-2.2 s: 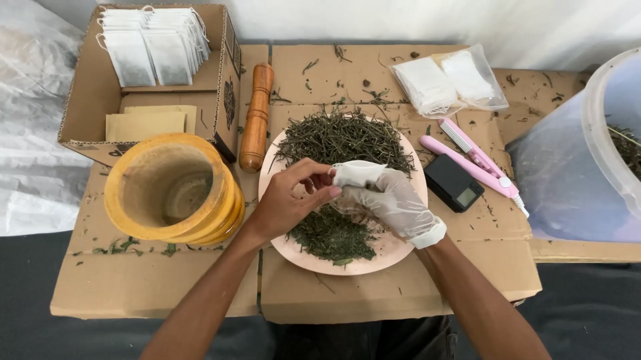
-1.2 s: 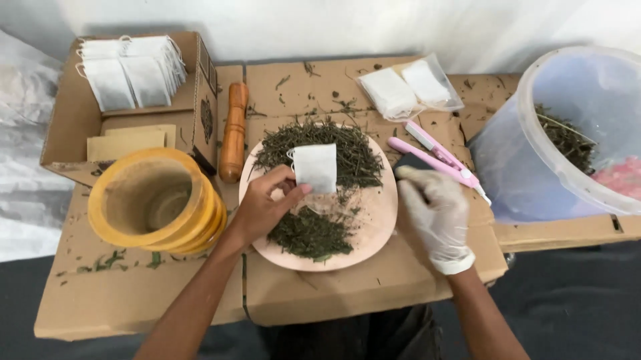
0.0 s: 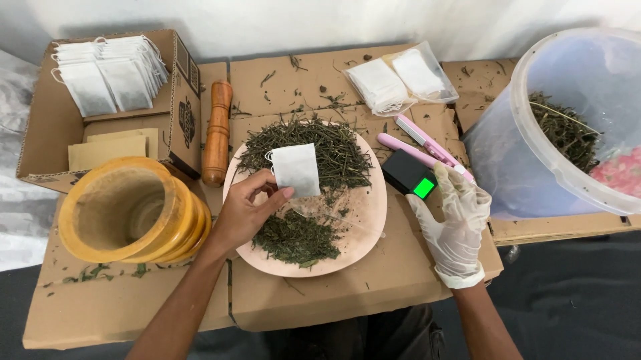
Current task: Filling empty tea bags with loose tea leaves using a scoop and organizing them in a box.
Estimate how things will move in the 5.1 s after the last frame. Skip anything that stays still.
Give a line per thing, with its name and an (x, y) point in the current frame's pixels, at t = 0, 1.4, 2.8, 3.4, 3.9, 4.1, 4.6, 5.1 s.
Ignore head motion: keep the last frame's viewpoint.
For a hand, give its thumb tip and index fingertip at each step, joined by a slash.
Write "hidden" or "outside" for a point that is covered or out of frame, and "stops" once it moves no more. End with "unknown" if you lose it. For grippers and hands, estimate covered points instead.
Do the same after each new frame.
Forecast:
white drawstring tea bag: (296, 170) (422, 157) (439, 154) (308, 119) outside outside (65, 79) (61, 78)
left hand: (290, 191)/(287, 194) (315, 184)/(321, 170) (407, 174)/(412, 158) (362, 141)/(355, 135) (158, 85)/(151, 94) (122, 92)/(107, 109) (135, 105)/(113, 96) (134, 108)/(123, 97)
right hand: (409, 192)/(437, 163) (416, 155)/(429, 150) (419, 153)/(435, 151) (370, 121)/(391, 91) (154, 74)/(162, 53) (119, 74)/(116, 73) (162, 77)/(154, 72) (145, 71)/(132, 58)

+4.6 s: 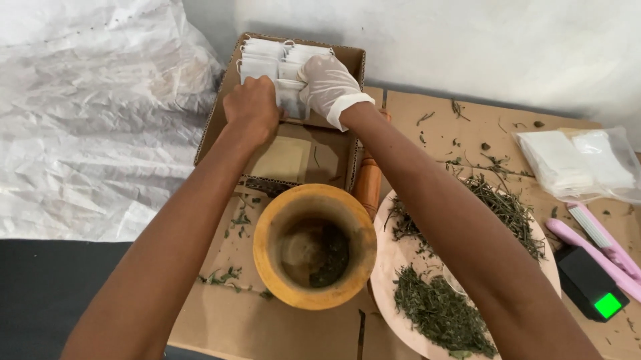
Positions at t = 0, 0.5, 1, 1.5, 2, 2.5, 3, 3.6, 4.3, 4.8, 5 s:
white drawstring tea bag: (290, 98) (291, 97) (293, 95) (322, 102) outside stops
left hand: (283, 113)/(265, 100) (278, 115)/(271, 102) (279, 108)/(272, 107) (298, 115)/(286, 113) (489, 198)/(491, 169) (590, 191)/(576, 173) (554, 177)/(553, 181) (583, 180)/(598, 165) (546, 191)/(558, 165) (570, 202)/(569, 170) (596, 252)/(604, 168)
right hand: (319, 94)/(318, 89) (314, 88)/(310, 74) (306, 103)/(307, 95) (333, 109)/(330, 92) (488, 194)/(496, 180) (608, 215)/(611, 205) (607, 206)/(609, 182) (572, 196)/(575, 180) (573, 195)/(580, 186) outside outside

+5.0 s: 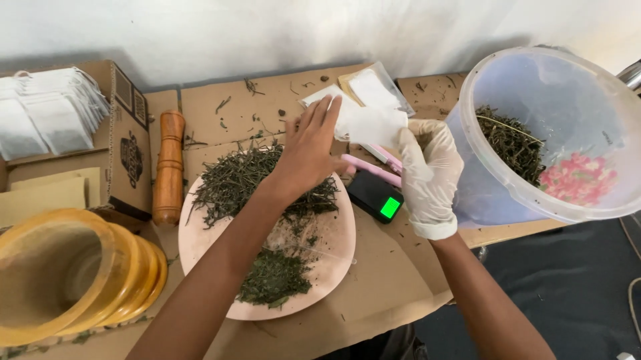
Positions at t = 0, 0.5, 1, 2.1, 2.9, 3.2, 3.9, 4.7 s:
white drawstring tea bag: (375, 126) (271, 215) (274, 213) (283, 211) (298, 226) (308, 223) (241, 203) (224, 209)
clear plastic spoon: hidden hidden hidden hidden hidden hidden (305, 236) (301, 194)
left hand: (359, 170)/(338, 101) (284, 208)/(273, 211) (269, 202)/(272, 210) (275, 206)/(282, 204) (299, 257)/(305, 205) (307, 246)/(307, 203) (268, 218)/(249, 174) (242, 220)/(228, 181)
right hand: (406, 129)/(407, 126) (283, 212)/(283, 203) (288, 213)/(287, 195) (330, 206)/(327, 187) (321, 221)/(314, 202) (327, 218)/(319, 203) (308, 254)/(310, 232) (325, 211)/(299, 201)

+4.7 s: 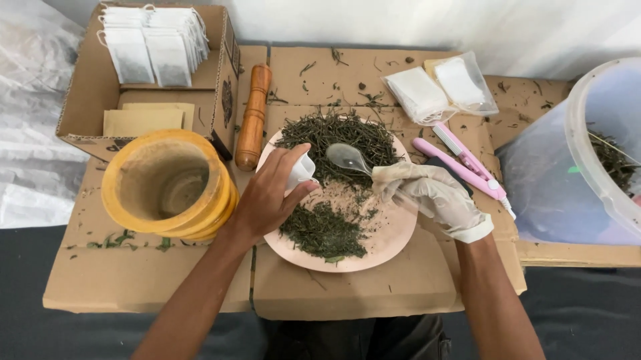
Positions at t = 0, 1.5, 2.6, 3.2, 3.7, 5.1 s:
white drawstring tea bag: (301, 171) (316, 185) (319, 191) (312, 186) (313, 180) (318, 190)
clear plastic spoon: (371, 173) (378, 196) (357, 168) (353, 181) (383, 180) (386, 181)
left hand: (315, 185)/(309, 146) (335, 203)/(326, 162) (340, 210)/(334, 169) (329, 200)/(324, 163) (332, 194)/(323, 158) (343, 213)/(330, 165)
right hand: (397, 193)/(371, 178) (374, 169)/(371, 181) (359, 140)/(354, 152) (358, 165)/(352, 171) (385, 166)/(381, 173) (388, 169)/(382, 173)

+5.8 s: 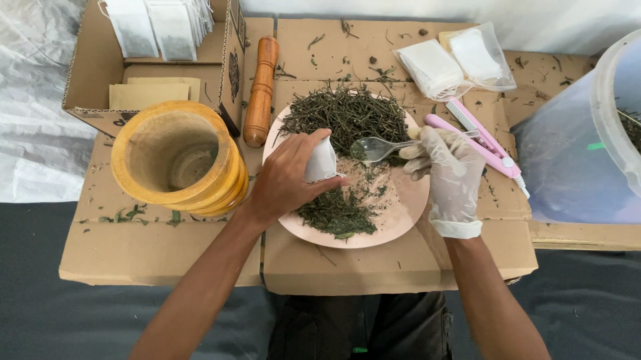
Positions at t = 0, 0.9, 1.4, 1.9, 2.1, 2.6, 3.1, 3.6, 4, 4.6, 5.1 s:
clear plastic spoon: (403, 145) (399, 155) (396, 161) (378, 172) (383, 172) (374, 184) (398, 162) (367, 145) (383, 153) (405, 166) (398, 180)
left hand: (348, 182)/(330, 131) (341, 182)/(334, 141) (339, 173)/(329, 125) (337, 174)/(335, 139) (337, 176)/(331, 139) (338, 180)/(331, 139) (343, 184)/(337, 140) (346, 183)/(339, 141) (337, 180)/(329, 145) (338, 174)/(334, 135) (341, 177)/(336, 138)
right hand: (424, 126)/(414, 130) (339, 150)/(339, 143) (424, 138)/(411, 143) (375, 160)/(368, 161) (386, 163)/(377, 165) (382, 163)/(376, 172) (425, 140)/(418, 147) (376, 123)/(371, 128) (335, 142)/(332, 138) (416, 143)/(404, 151) (398, 174)/(395, 186)

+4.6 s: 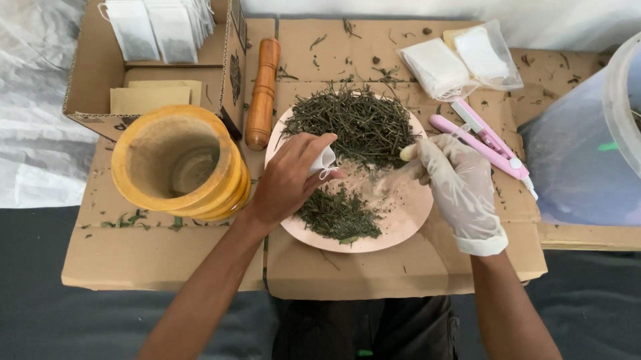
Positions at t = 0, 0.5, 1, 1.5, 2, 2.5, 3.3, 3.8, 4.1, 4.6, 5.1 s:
clear plastic spoon: (411, 166) (403, 180) (398, 173) (403, 148) (356, 145) (355, 143) (401, 158) (397, 167) (398, 172) (400, 173) (385, 188)
right hand: (421, 143)/(409, 151) (402, 174)/(400, 186) (405, 152)/(398, 166) (432, 120)/(412, 132) (357, 127)/(347, 139) (369, 121)/(357, 128) (423, 141)/(407, 143) (410, 159)/(398, 158) (407, 160)/(396, 156) (410, 162)/(402, 162) (393, 169)/(383, 176)

